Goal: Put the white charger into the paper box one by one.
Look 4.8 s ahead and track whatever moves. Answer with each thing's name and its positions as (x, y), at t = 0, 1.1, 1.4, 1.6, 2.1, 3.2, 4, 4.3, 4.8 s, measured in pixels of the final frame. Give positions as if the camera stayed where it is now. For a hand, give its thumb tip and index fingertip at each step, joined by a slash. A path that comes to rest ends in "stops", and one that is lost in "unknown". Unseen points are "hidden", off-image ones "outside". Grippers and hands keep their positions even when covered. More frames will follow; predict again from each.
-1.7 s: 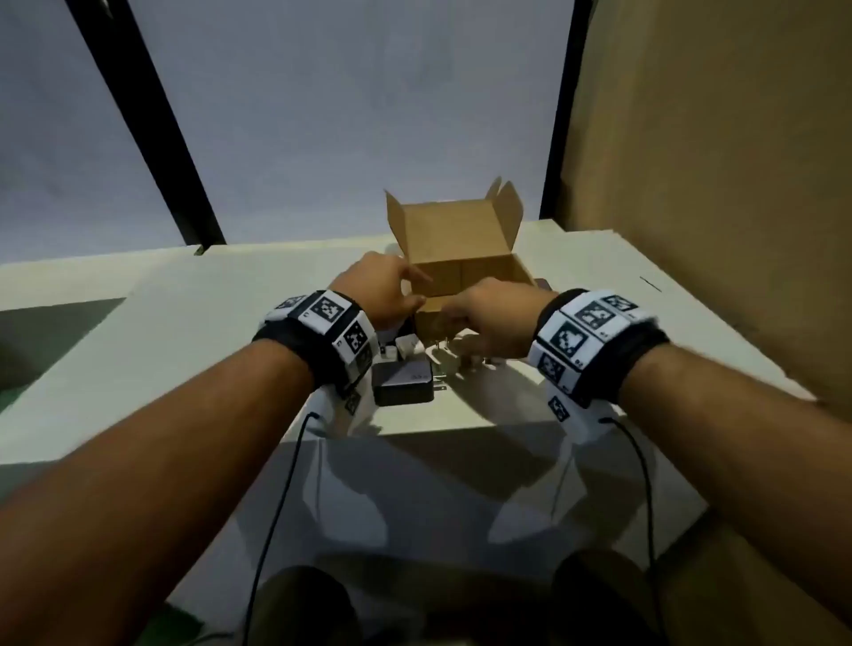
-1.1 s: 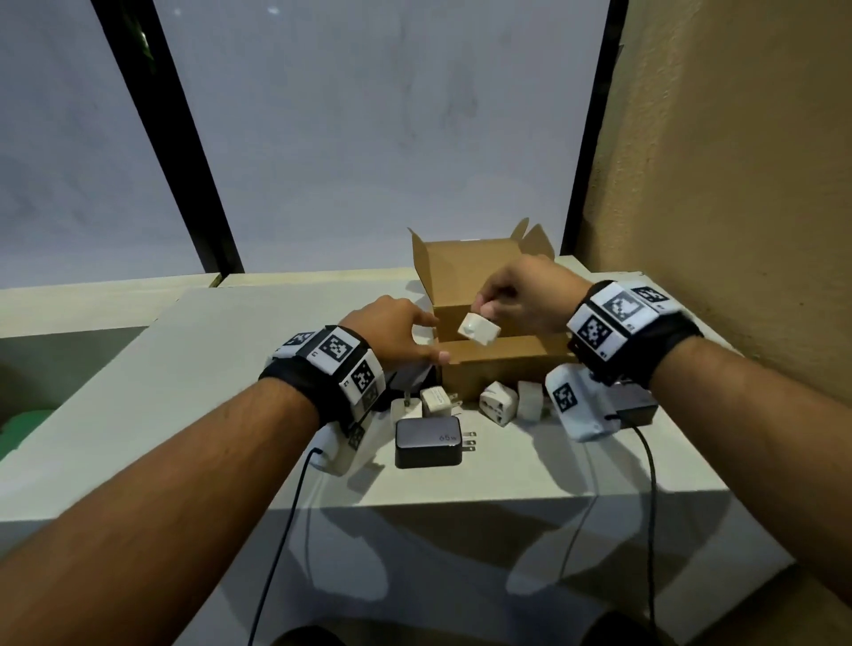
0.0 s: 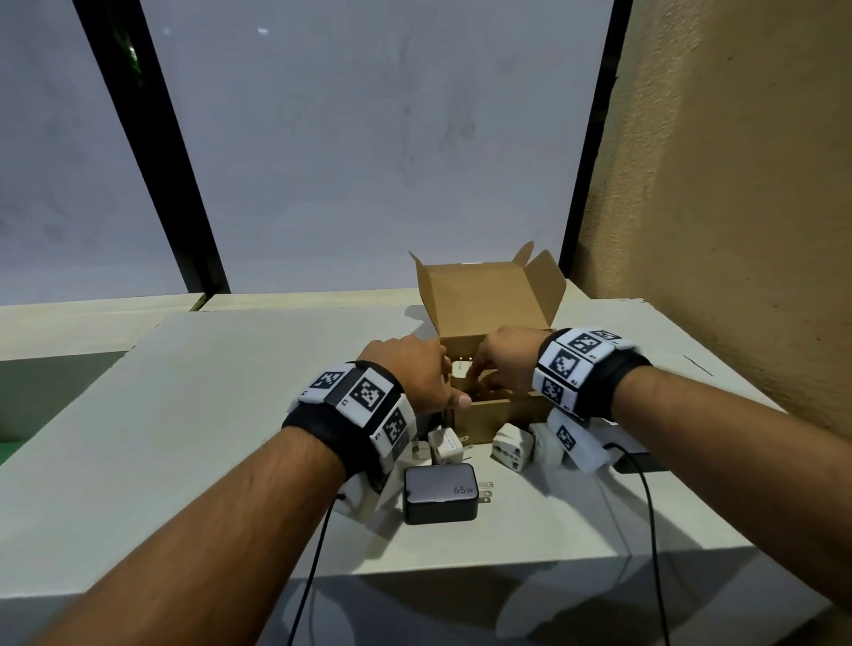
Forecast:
white plug charger: (513, 446) (518, 421) (516, 347) (501, 373) (498, 383) (482, 373) stops
white plug charger: (546, 445) (546, 445) (546, 445) (546, 445) (546, 445) (546, 445) (532, 466) (527, 357) (505, 391)
left hand: (472, 400)/(449, 365) (484, 397)/(449, 333) (486, 414)/(455, 341) (485, 423)/(455, 348) (483, 430)/(453, 354) (483, 424)/(452, 352) (483, 423)/(452, 347) (484, 424)/(454, 348) (468, 430)/(440, 349)
right hand: (484, 384)/(472, 381) (506, 436)/(497, 415) (506, 376)/(500, 347) (506, 387)/(487, 368) (508, 390)/(486, 374) (523, 379)/(487, 363) (545, 490)/(506, 457) (518, 375)/(510, 348) (498, 380)/(512, 376)

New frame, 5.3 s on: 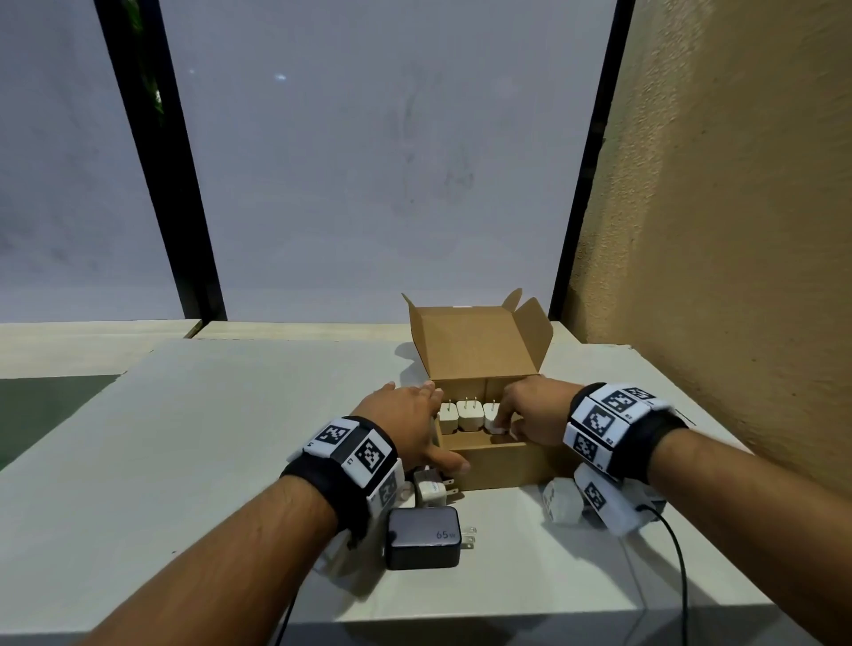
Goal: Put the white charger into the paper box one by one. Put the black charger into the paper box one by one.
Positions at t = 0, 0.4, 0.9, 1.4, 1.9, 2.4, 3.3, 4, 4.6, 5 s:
white plug charger: (562, 501) (562, 501) (562, 501) (576, 508) (548, 441) (534, 412) (518, 413) stops
black charger brick: (625, 510) (625, 510) (625, 510) (625, 510) (625, 510) (625, 510) (625, 510) (637, 510) (645, 506) (637, 445)
right hand: (513, 423)/(496, 422) (491, 420)/(465, 423) (477, 430)/(447, 432) (574, 516)/(563, 490) (534, 467)/(522, 430) (538, 422)/(511, 383) (543, 413)/(518, 414) (636, 517)/(589, 458) (646, 524)/(625, 463) (631, 435)/(626, 387)

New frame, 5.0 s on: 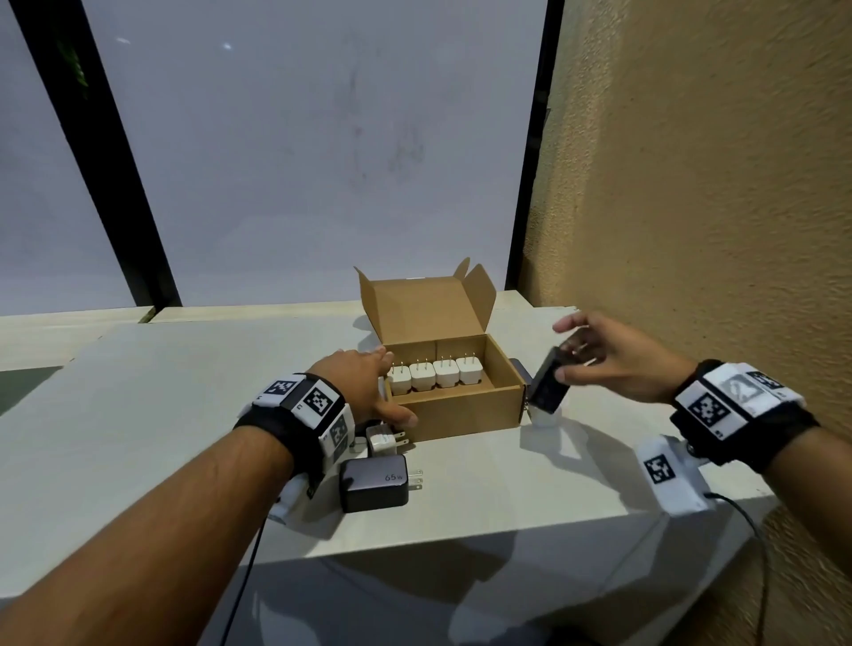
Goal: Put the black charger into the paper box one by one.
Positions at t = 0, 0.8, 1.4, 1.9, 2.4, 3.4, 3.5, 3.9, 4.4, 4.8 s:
black charger brick: (550, 380) (422, 384) (408, 390) stops
black charger brick: (374, 484) (374, 484) (374, 484) (374, 484) (375, 483) (442, 380) (450, 351) (437, 374) (428, 384) (426, 388)
right hand: (557, 378)/(554, 336) (412, 378)/(423, 347) (404, 385)/(404, 387) (412, 382)/(408, 379) (409, 518)/(394, 481) (447, 383)/(446, 339) (449, 355)/(459, 319) (428, 361)/(437, 336) (418, 377)/(417, 362) (419, 383)/(418, 375)

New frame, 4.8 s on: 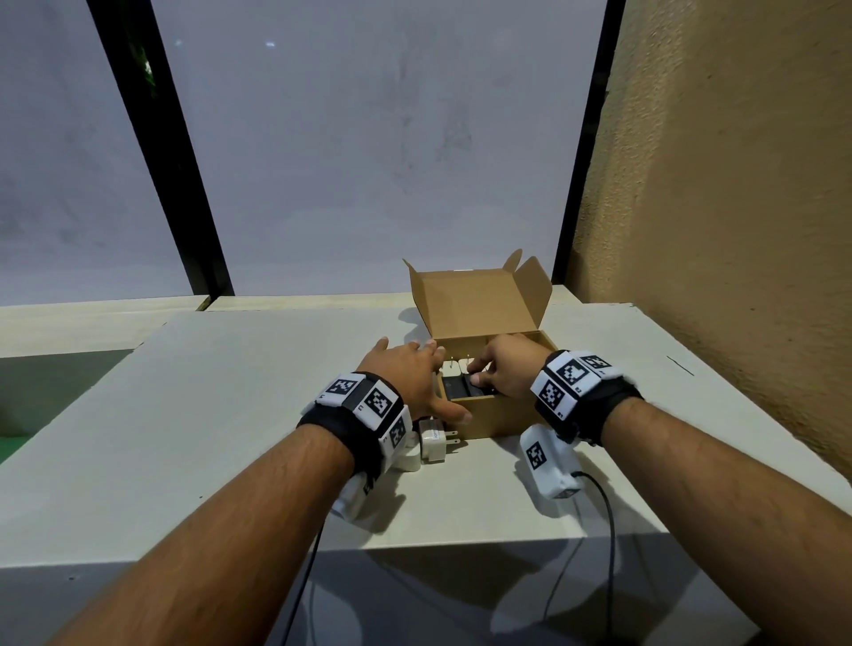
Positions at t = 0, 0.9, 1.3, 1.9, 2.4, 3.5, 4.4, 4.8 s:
white plug charger: (407, 457) (407, 457) (407, 457) (407, 457) (407, 457) (407, 457) (439, 493) (485, 488)
black charger brick: hidden (580, 377) (601, 378) (581, 320) (505, 375) (501, 384) stops
black charger brick: hidden hidden hidden hidden (373, 418) (373, 418) (391, 463) (402, 471)
black charger brick: hidden hidden hidden (408, 414) (408, 414) (408, 414) (419, 432) (434, 441)
left hand: (471, 415)/(444, 348) (473, 415)/(445, 345) (472, 414)/(445, 346) (476, 412)/(446, 347) (457, 400)/(445, 352) (403, 364)/(441, 349) (433, 362)/(444, 351) (461, 394)/(443, 352)
right hand: (471, 379)/(469, 371) (592, 391)/(555, 361) (620, 392)/(582, 355) (565, 335)/(572, 294) (497, 379)/(506, 368) (428, 423)/(407, 415) (440, 499)/(398, 464) (482, 507)/(448, 471)

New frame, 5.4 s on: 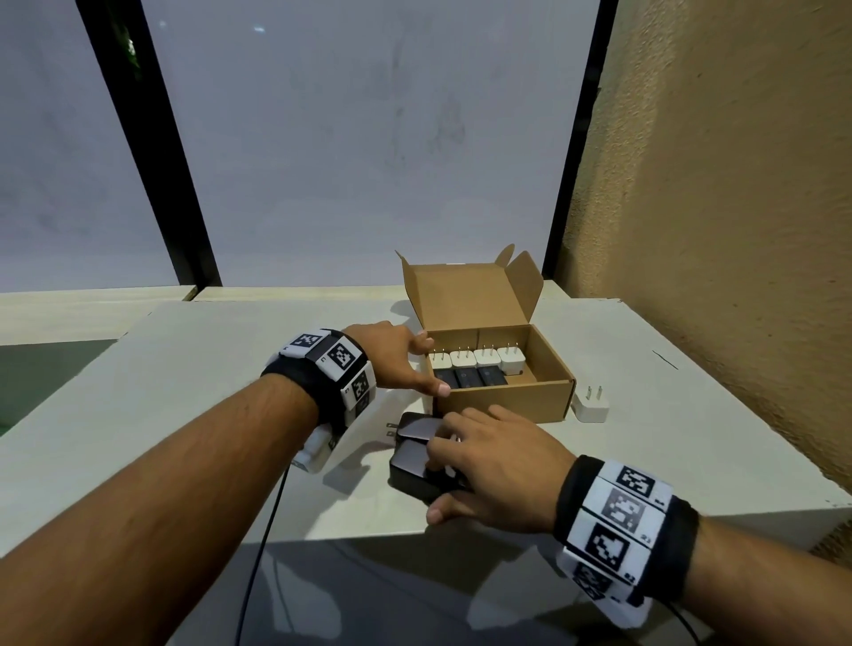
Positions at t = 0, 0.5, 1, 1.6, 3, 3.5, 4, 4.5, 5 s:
black charger brick: (422, 473) (444, 474) (512, 343) (530, 357) (515, 373) stops
black charger brick: (419, 428) (419, 428) (419, 428) (419, 428) (425, 452) (458, 404) (545, 332) (536, 337) (539, 374)
left hand: (451, 393)/(434, 345) (452, 392)/(435, 343) (453, 393)/(434, 346) (452, 393)/(435, 347) (454, 385)/(434, 323) (446, 388)/(433, 327) stops
right hand: (422, 514)/(422, 460) (451, 493)/(423, 431) (518, 340)/(525, 298) (520, 338)/(522, 323) (434, 481)/(419, 441) (463, 444)/(441, 378) (543, 343)/(539, 293) (514, 327)/(534, 304) (512, 357)/(519, 340)

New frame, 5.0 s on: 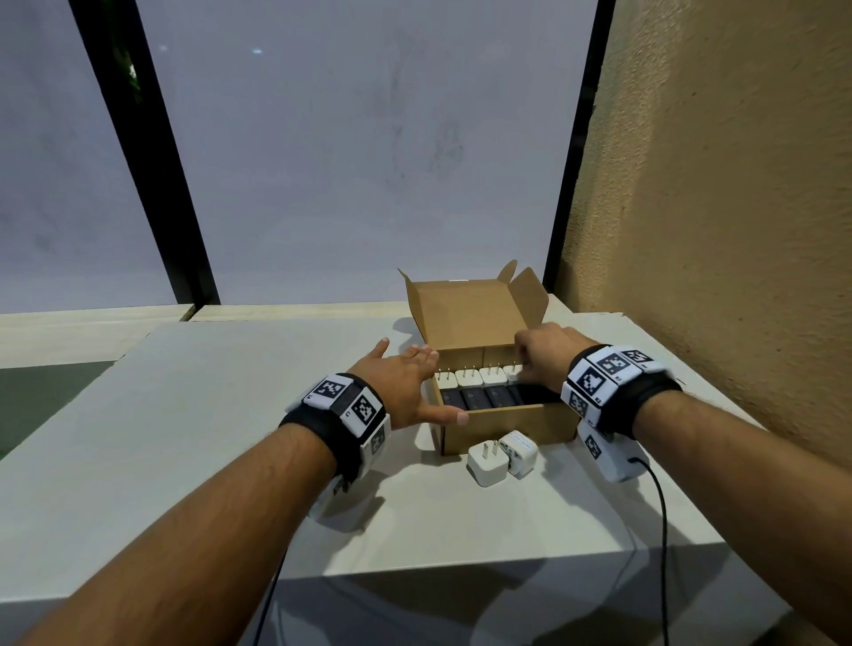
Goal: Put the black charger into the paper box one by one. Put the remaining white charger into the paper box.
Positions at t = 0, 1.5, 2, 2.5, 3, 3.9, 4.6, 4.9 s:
white plug charger: (519, 453) (519, 453) (538, 432) (478, 352) (454, 368) (461, 362) (452, 373) (452, 374)
right hand: (519, 375)/(525, 358) (520, 405)/(501, 412) (534, 446)/(519, 422) (476, 362)/(471, 333) (455, 375)/(452, 350) (457, 369)/(450, 340) (454, 377)/(447, 358) (469, 369)/(452, 342)

